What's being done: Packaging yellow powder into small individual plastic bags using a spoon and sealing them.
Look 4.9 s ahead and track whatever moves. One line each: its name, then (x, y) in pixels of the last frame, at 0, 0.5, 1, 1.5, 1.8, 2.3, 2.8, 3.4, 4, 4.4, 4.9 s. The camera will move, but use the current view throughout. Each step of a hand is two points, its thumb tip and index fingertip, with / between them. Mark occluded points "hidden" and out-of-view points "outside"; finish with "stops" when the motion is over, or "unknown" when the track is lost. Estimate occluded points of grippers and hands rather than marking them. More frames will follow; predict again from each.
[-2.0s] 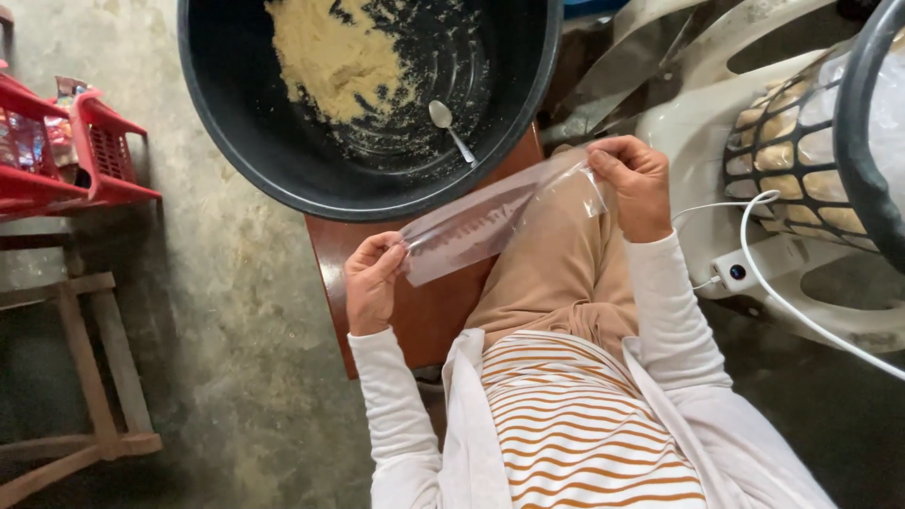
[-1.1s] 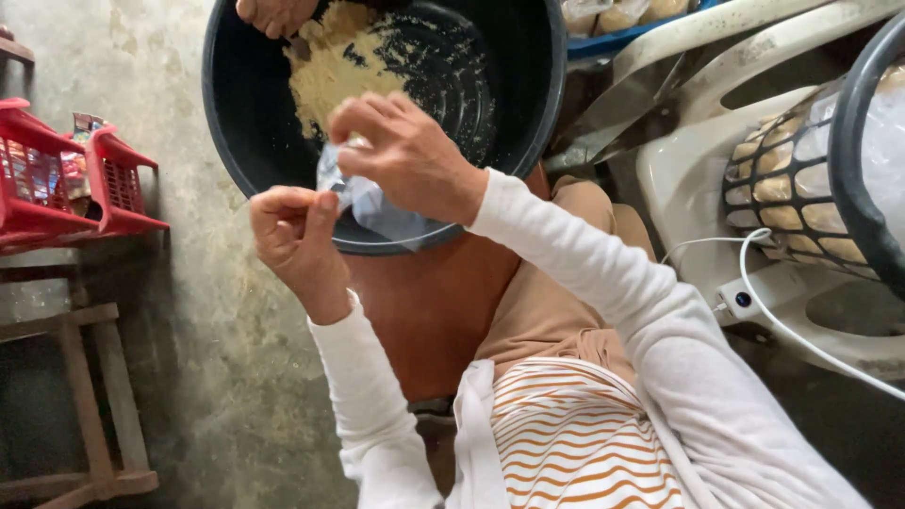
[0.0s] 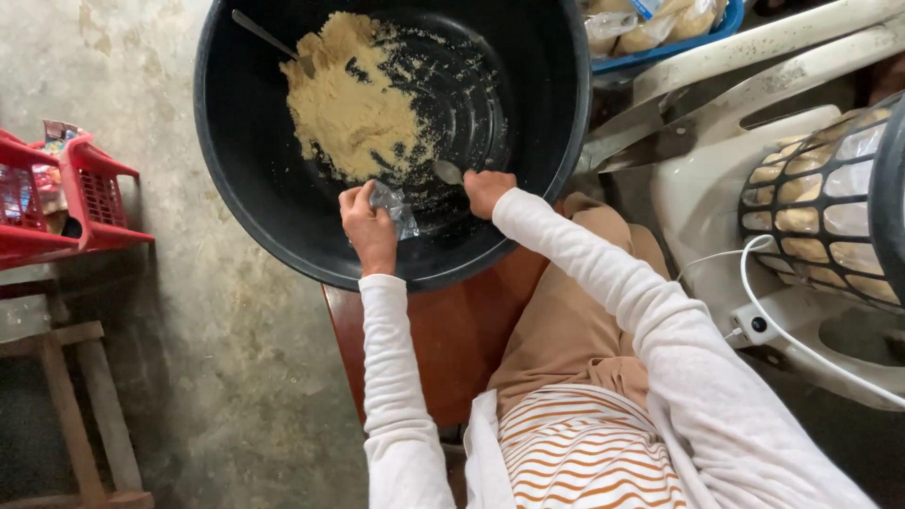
clear plastic bag: (393, 213) (392, 211) (384, 202) (391, 207) (396, 210) (388, 198) (374, 193) (334, 215) stops
small metal spoon: (461, 178) (446, 115) (424, 126) (425, 145) (418, 169) (401, 187) (385, 192) (438, 149) (417, 158) (389, 148) (383, 146)
left hand: (375, 211)/(372, 183) (366, 204)/(352, 177) (368, 194)/(361, 178) (372, 202)/(366, 177) (378, 208)/(366, 175) (376, 217)/(367, 173) (358, 220)/(342, 178) (328, 250)/(300, 211) (328, 256)/(294, 237) (328, 255)/(298, 232) (330, 257)/(302, 231)
right hand: (474, 196)/(475, 183) (451, 105)/(449, 104) (435, 116)/(431, 114) (449, 120)/(442, 124) (436, 146)/(428, 150) (406, 183)/(398, 183) (402, 195)/(396, 197) (446, 128)/(445, 135) (432, 131)/(428, 133) (417, 132)/(414, 134) (410, 139)/(408, 139)

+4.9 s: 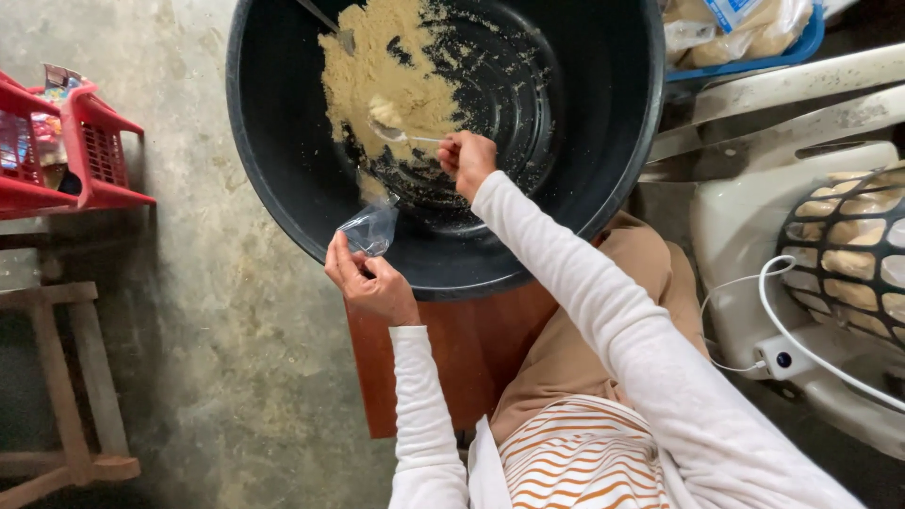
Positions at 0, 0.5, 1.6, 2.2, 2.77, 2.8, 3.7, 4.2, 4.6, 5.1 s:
clear plastic bag: (371, 221) (373, 220) (375, 220) (376, 221) (377, 223) (376, 223) (413, 178) (413, 196) (394, 192) (347, 221)
small metal spoon: (419, 139) (448, 130) (489, 81) (491, 100) (471, 127) (464, 128) (486, 129) (440, 174) (410, 189) (477, 160)
left hand: (366, 263)/(341, 235) (367, 264)/(342, 235) (366, 265)/(346, 235) (365, 268)/(346, 235) (369, 267)/(346, 235) (370, 267)/(346, 234) (402, 191)/(398, 157) (402, 202)/(393, 162) (387, 214)/(374, 166) (318, 254)/(282, 209)
right hand: (450, 136)/(448, 136) (477, 118)/(474, 117) (509, 82)/(501, 78) (505, 94)/(501, 98) (485, 110)/(480, 112) (478, 113)/(472, 115) (519, 108)/(506, 111) (452, 152)/(442, 160) (421, 190)/(420, 197) (493, 136)/(484, 141)

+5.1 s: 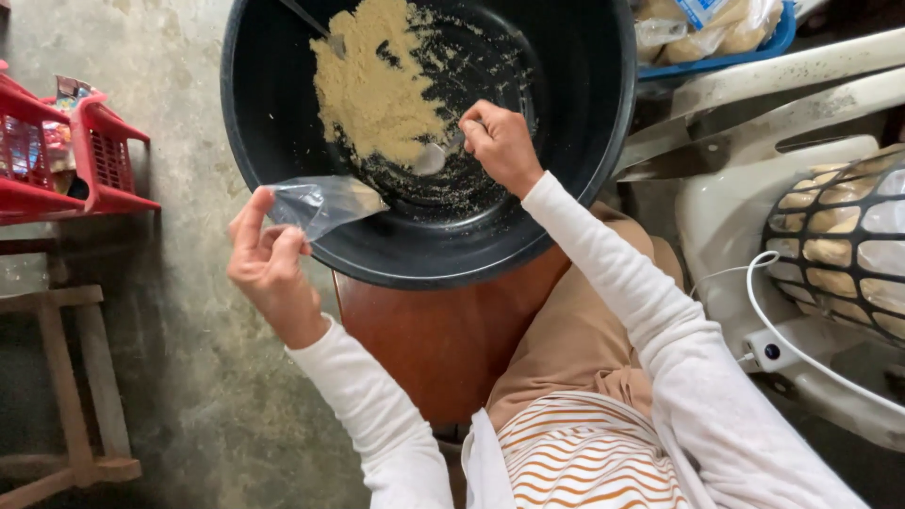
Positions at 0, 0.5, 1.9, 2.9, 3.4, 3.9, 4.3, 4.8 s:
clear plastic bag: (324, 202) (330, 225) (341, 209) (358, 188) (393, 163) (405, 160) (382, 157) (359, 194)
small metal spoon: (451, 147) (404, 147) (454, 111) (433, 115) (455, 104) (453, 113) (392, 152) (421, 126)
left hand: (296, 234)/(261, 190) (308, 276)/(270, 245) (327, 254)/(297, 232) (349, 208)/(331, 187) (385, 174)/(373, 150) (398, 162)/(383, 132) (384, 173)/(365, 137) (343, 225)/(322, 194)
right hand: (466, 124)/(457, 129) (429, 130)/(424, 131) (479, 84)/(473, 86) (444, 109)/(440, 109) (482, 89)/(474, 91) (480, 84)/(470, 97) (404, 160)/(398, 160) (448, 98)/(439, 108)

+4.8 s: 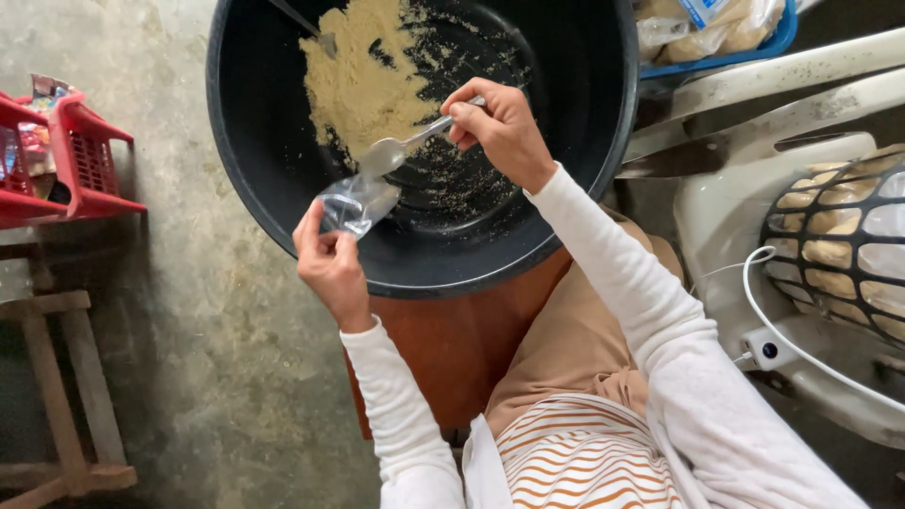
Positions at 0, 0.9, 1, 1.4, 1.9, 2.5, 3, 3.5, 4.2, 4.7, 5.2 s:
clear plastic bag: (358, 204) (346, 215) (347, 218) (346, 218) (347, 220) (354, 216) (376, 180) (389, 164) (369, 177) (285, 189) (328, 192)
small metal spoon: (423, 134) (411, 149) (404, 167) (397, 150) (405, 176) (426, 129) (433, 118) (445, 112) (383, 172) (462, 163) (485, 191)
left hand: (342, 236)/(319, 204) (337, 257)/(297, 240) (335, 259)/(296, 246) (336, 259)/(292, 246) (339, 259)/(295, 245) (342, 254)/(303, 234) (367, 193)/(354, 170) (382, 168)/(361, 139) (362, 190)/(331, 148) (247, 225)/(200, 171) (281, 223)/(244, 173)
right hand: (451, 105)/(441, 116) (438, 132)/(439, 134) (427, 146)/(426, 148) (413, 138)/(408, 139) (428, 161)/(423, 165) (444, 120)/(440, 120) (458, 110)/(452, 108) (477, 80)/(468, 95) (392, 172)/(388, 176) (494, 158)/(483, 156) (500, 180)/(492, 181)

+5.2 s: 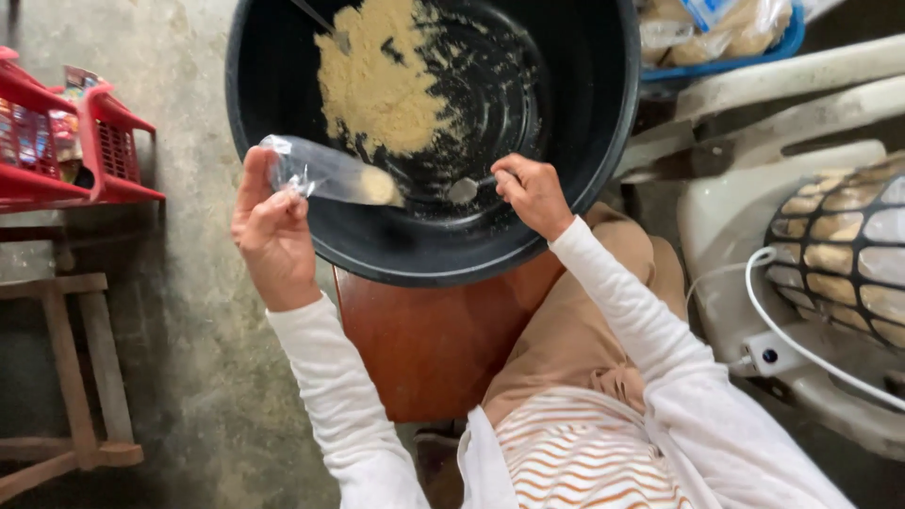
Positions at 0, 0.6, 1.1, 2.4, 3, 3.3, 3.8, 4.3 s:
clear plastic bag: (331, 174) (363, 195) (392, 182) (409, 161) (424, 147) (415, 160) (379, 179) (348, 190)
small metal spoon: (484, 182) (474, 136) (417, 108) (456, 90) (466, 100) (424, 136) (431, 129) (470, 153)
left hand: (285, 201)/(253, 152) (337, 222)/(312, 180) (374, 201)/(359, 167) (399, 154)/(386, 137) (420, 152)/(406, 122) (414, 161)/(389, 127) (366, 182)/(331, 151) (315, 216)/(294, 181)
right hand: (498, 172)/(491, 172) (488, 114)/(485, 118) (427, 107)/(421, 105) (483, 71)/(476, 77) (482, 70)/(477, 86) (428, 127)/(422, 134) (468, 118)/(454, 117) (477, 147)/(470, 145)

